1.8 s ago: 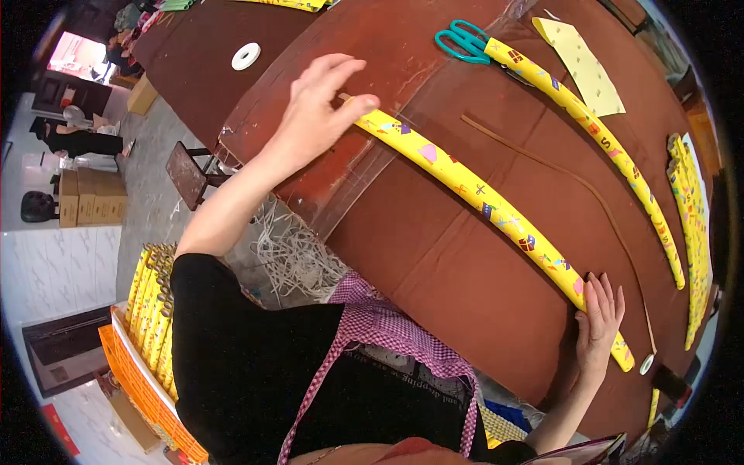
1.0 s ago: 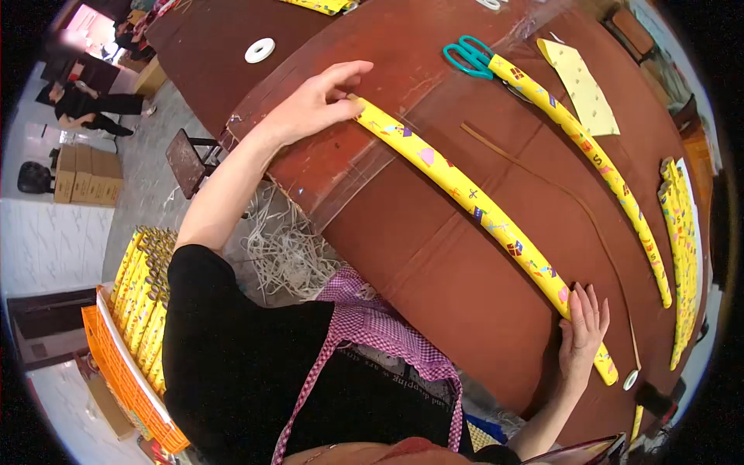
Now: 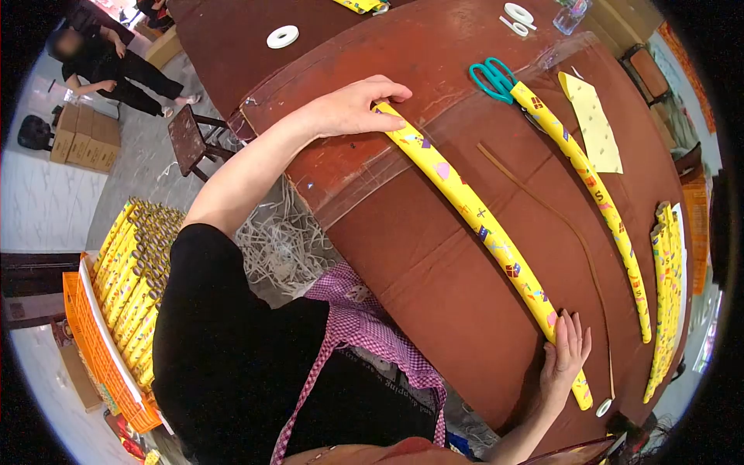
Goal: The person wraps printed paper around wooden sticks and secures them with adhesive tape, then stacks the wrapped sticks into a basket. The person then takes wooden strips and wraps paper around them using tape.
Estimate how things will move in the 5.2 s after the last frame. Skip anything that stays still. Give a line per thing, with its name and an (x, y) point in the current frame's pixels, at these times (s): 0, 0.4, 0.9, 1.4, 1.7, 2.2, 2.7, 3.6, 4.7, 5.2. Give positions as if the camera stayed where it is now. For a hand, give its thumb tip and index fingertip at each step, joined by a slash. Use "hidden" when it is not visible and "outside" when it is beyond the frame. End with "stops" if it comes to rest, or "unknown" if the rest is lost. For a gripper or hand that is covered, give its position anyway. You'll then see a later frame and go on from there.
yellow printed paper roll: (486, 230) (487, 231) (485, 229) (498, 247) (511, 259) (517, 270) (528, 284) (556, 337) (606, 316) (620, 273)
left hand: (399, 126)/(407, 99) (382, 121)/(402, 96) (368, 103)/(395, 85) (372, 84)/(388, 67) (472, 233)/(520, 217) (477, 244)/(508, 266) (484, 246)/(507, 262) (490, 248)/(525, 255) (557, 238)/(595, 252) (591, 218)/(613, 228)
right hand: (552, 345)/(560, 316) (552, 344)/(561, 316) (554, 343)/(563, 314) (550, 343)/(561, 317) (550, 343)/(562, 318) (551, 344)/(562, 318) (549, 346)/(562, 320) (519, 357)/(574, 338) (612, 364)/(624, 351) (619, 299)/(647, 273)

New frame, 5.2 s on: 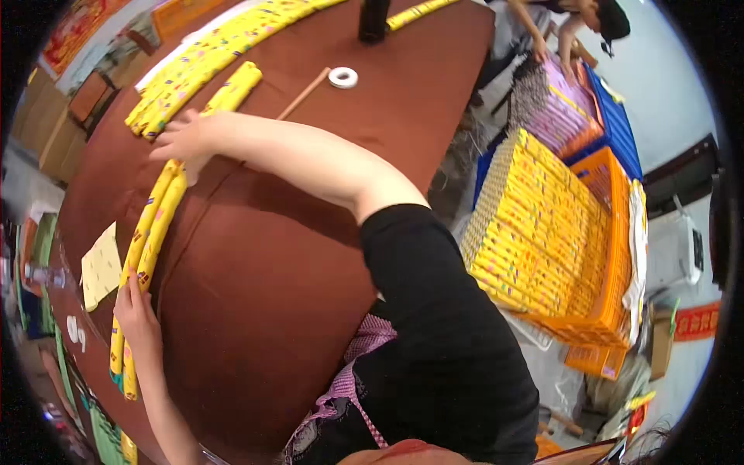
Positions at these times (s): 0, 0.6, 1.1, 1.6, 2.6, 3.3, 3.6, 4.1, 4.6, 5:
yellow printed paper roll: (166, 212) (175, 197) (166, 193) (201, 238) (273, 205) (304, 173) (305, 171) (393, 106) (443, 50) (451, 34)
yellow printed paper roll: (151, 209) (150, 201) (130, 198) (204, 189) (261, 181) (294, 153) (294, 153) (376, 97) (432, 42) (437, 26)
teal-handled scissors: (117, 379) (117, 379) (117, 379) (117, 379) (153, 287) (122, 375) (125, 389) stops
left hand: (141, 295)/(132, 270) (144, 316)/(121, 279) (119, 337)/(91, 301) (178, 293)/(141, 245) (170, 329)/(153, 305) (132, 397)/(116, 389) (159, 335)/(136, 316) (307, 220)/(304, 181) (402, 116)/(386, 90) (336, 219)/(321, 184)
right hand: (194, 182)/(158, 160) (189, 206)/(169, 191) (180, 191)/(161, 175) (284, 145)/(233, 129) (382, 138)/(347, 119) (392, 114)/(364, 98) (383, 107)/(359, 94) (428, 72)/(408, 60) (393, 90)/(383, 77) (416, 49)/(407, 47)

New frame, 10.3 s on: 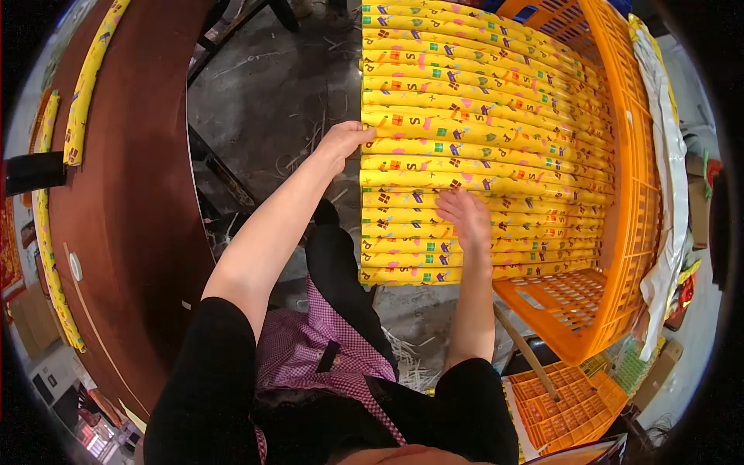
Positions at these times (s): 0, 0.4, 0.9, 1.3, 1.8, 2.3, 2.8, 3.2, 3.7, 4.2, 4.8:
bunch of yellow printed paper rolls: (477, 130) (480, 131) (456, 194) (455, 240) (449, 240) (443, 248) (455, 272) (447, 275) (469, 274) (481, 217) (469, 189)
left hand: (376, 130)/(374, 133) (377, 131)/(376, 137) (339, 224)/(340, 233) (329, 273)/(335, 272) (326, 270)/(330, 283) (327, 275)/(315, 277) (367, 325)/(356, 308) (353, 332)/(342, 316) (358, 324)/(349, 305) (390, 238)/(383, 215) (425, 165)/(404, 140)
right hand: (463, 187)/(451, 187) (455, 188)/(444, 182) (501, 207)/(474, 186) (459, 233)/(439, 205) (442, 233)/(429, 216) (425, 245)/(420, 234) (405, 286)/(402, 275) (393, 299)/(386, 286) (472, 258)/(463, 249) (498, 201)/(491, 193) (497, 195)/(487, 186)

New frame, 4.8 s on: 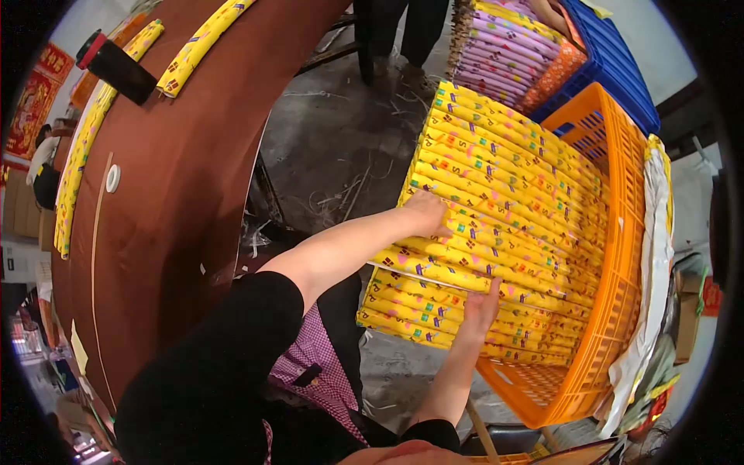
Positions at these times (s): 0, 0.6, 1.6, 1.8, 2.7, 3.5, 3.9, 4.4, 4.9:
bunch of yellow printed paper rolls: (477, 267) (464, 273) (375, 340) (336, 354) hidden hidden hidden hidden hidden
left hand: (448, 236)/(437, 211) (435, 278)/(432, 240) (325, 354)/(320, 331) (281, 377)/(265, 352) outside (119, 455)/(111, 463) unknown
right hand: (498, 278)/(491, 269) (495, 279)/(491, 271) (422, 335)/(415, 306) (387, 335)/(374, 308) outside/(128, 438) unknown

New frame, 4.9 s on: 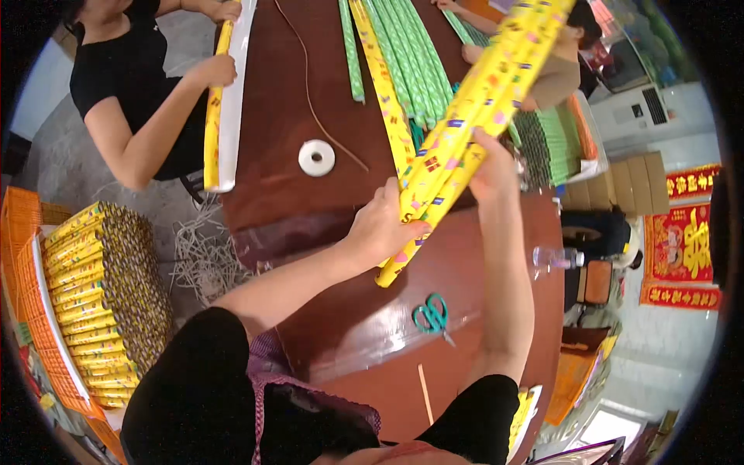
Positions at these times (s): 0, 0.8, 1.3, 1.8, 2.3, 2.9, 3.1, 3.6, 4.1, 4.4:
bunch of yellow printed paper rolls: (471, 122) (376, 87) (369, 92) (369, 95) (370, 96) (375, 113) stops
left hand: (426, 229)/(400, 191) (386, 157)/(362, 150) (389, 161)/(360, 149) (387, 164)/(349, 141) (383, 160)/(347, 142) (362, 148)/(352, 148) (355, 150)/(347, 150) (362, 176)/(347, 169) (421, 289)/(425, 266) (506, 405)/(519, 390)
right hand: (475, 129)/(465, 119) (377, 90)/(374, 92) (373, 102)/(375, 105) (369, 95)/(376, 105) (377, 113)/(379, 119) (412, 266)/(413, 258) (419, 336)/(417, 329) (396, 396)/(396, 389) outside outside

